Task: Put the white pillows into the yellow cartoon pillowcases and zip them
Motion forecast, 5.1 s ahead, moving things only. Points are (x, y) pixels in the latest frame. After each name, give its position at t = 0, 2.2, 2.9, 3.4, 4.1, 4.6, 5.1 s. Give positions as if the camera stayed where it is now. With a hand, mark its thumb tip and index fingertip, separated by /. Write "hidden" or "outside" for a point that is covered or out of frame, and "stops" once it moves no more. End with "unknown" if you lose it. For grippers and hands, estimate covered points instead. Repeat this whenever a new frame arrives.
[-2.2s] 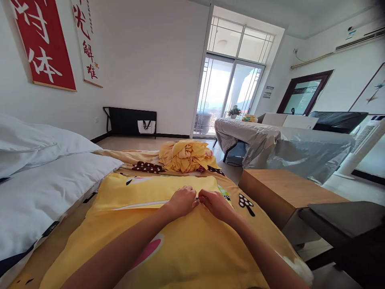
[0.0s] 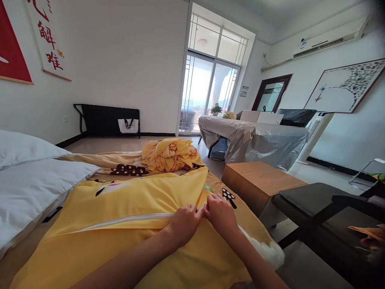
pillow in yellow cartoon pillowcase: (147, 226) (150, 228) (149, 239) (150, 233) (150, 233) (149, 220) (151, 217)
left hand: (196, 216)/(202, 210) (91, 220)/(96, 214) (74, 237)/(75, 221) (140, 186)/(141, 182) (85, 199)/(81, 201) unknown
right hand: (207, 203)/(208, 207) (200, 188)/(199, 186) (200, 208)/(199, 198) (151, 187)/(149, 182) (195, 181)/(198, 178) (201, 174)/(201, 175) (185, 167)/(189, 162)

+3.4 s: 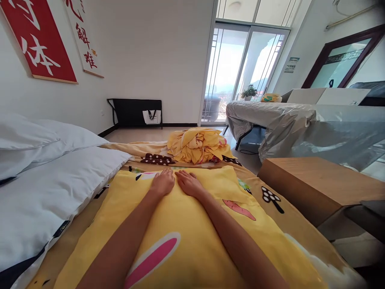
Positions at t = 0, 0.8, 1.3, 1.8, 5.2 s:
pillow in yellow cartoon pillowcase: (177, 223) (177, 223) (177, 209) (181, 208) (180, 193)
left hand: (170, 177)/(170, 173) (122, 184)/(119, 184) unknown
right hand: (181, 179)/(178, 173) (226, 176)/(229, 173) (234, 168)/(234, 170) (217, 160)/(220, 155) (319, 200)/(304, 190)

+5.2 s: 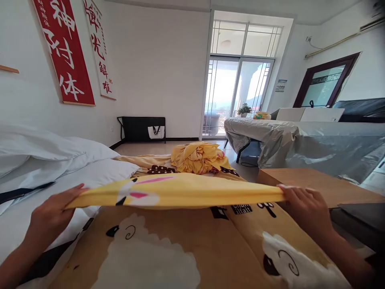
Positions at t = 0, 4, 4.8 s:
pillow in yellow cartoon pillowcase: (183, 190) (184, 222) (184, 222)
right hand: (287, 197)/(278, 190) (228, 206)/(228, 195) (212, 184)/(213, 182)

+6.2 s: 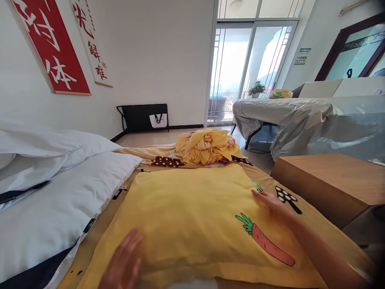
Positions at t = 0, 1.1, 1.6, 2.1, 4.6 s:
pillow in yellow cartoon pillowcase: (196, 217) (366, 162) outside outside outside
left hand: (137, 256)/(142, 236) (186, 200)/(196, 186) (264, 130)/(263, 127) (156, 190)/(159, 188) (157, 194)/(155, 186)

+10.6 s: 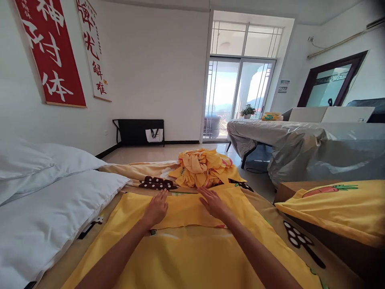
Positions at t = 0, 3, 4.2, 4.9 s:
left hand: (165, 204)/(167, 194) outside (144, 266)/(149, 244) (125, 215)/(124, 206)
right hand: (202, 200)/(199, 191) outside/(255, 271) unknown

